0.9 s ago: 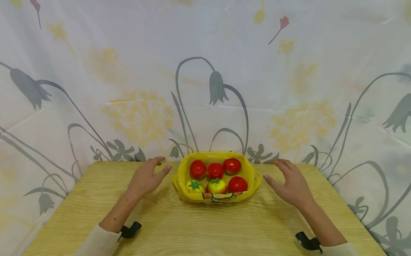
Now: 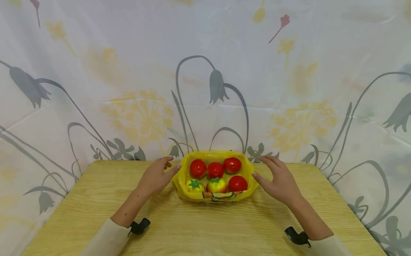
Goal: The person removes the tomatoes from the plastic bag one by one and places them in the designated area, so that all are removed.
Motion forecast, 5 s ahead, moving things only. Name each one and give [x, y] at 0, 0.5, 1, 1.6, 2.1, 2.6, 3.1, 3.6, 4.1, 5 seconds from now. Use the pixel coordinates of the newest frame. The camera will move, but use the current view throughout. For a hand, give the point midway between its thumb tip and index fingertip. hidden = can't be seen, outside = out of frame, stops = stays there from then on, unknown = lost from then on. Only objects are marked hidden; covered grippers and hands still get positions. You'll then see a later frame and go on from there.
red tomato: [238, 184] [238, 184] [238, 184] [238, 184] [238, 184] [236, 184] [236, 184] [236, 184] [236, 180] [239, 171]
left hand: [179, 162] [183, 161] [189, 160] stops
right hand: [257, 166] [251, 166] [245, 166] [235, 167] [233, 175] [233, 181] [233, 185] [233, 184] [233, 181] [236, 172]

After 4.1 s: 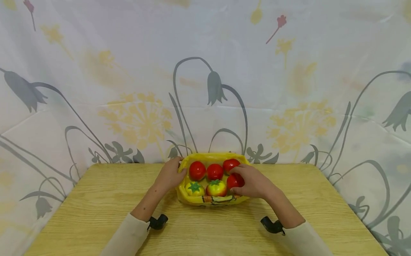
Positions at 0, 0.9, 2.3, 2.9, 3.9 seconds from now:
red tomato: [236, 182] [239, 173] [256, 165] [262, 163] [268, 163]
right hand: [232, 183] [236, 174] [253, 164] [257, 162] [265, 161]

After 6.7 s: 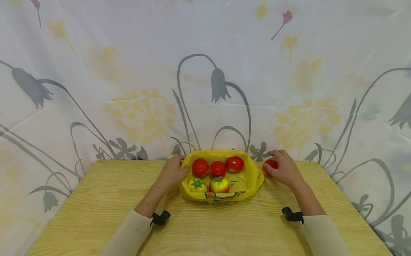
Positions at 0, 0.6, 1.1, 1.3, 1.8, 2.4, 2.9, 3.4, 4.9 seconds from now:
right hand: [267, 159] [259, 156] [245, 161] [241, 163] [230, 172] [221, 180] [217, 185] [220, 185] [222, 184]

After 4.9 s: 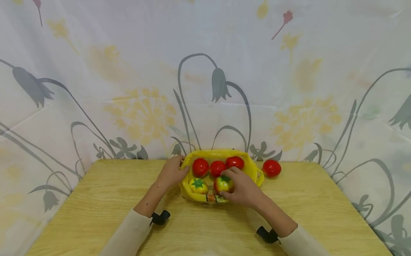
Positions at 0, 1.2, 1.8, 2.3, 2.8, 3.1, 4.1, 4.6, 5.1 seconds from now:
yellow-red tomato with green stem: [223, 184] [238, 172] [252, 164] [262, 160] [270, 157] [275, 157] [289, 158] [291, 161] [291, 164]
right hand: [222, 184] [235, 172] [248, 164] [260, 159] [267, 157] [272, 157] [286, 157] [289, 160] [289, 164]

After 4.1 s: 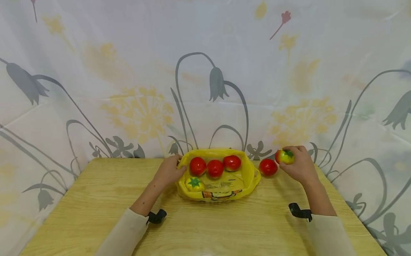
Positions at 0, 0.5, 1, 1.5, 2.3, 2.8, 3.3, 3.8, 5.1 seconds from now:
right hand: [282, 156] [286, 159] [285, 163] [285, 164] [285, 164] [284, 160] [280, 153] [268, 152] [228, 167]

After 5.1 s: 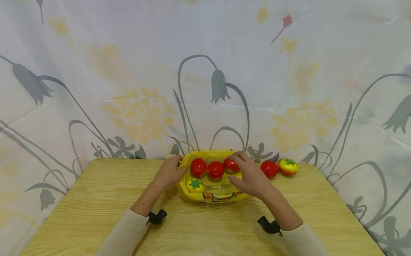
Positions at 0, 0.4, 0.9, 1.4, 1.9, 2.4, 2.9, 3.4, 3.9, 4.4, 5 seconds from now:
yellow-red tomato with green stem: [195, 186] [195, 186] [195, 186] [195, 186] [196, 186] [196, 186] [197, 186] [200, 183] [201, 179] [204, 177] [211, 177]
right hand: [229, 168] [217, 175] [205, 179] [195, 183] [194, 186] [195, 187] [196, 187] [198, 184] [199, 178] [203, 177] [209, 177]

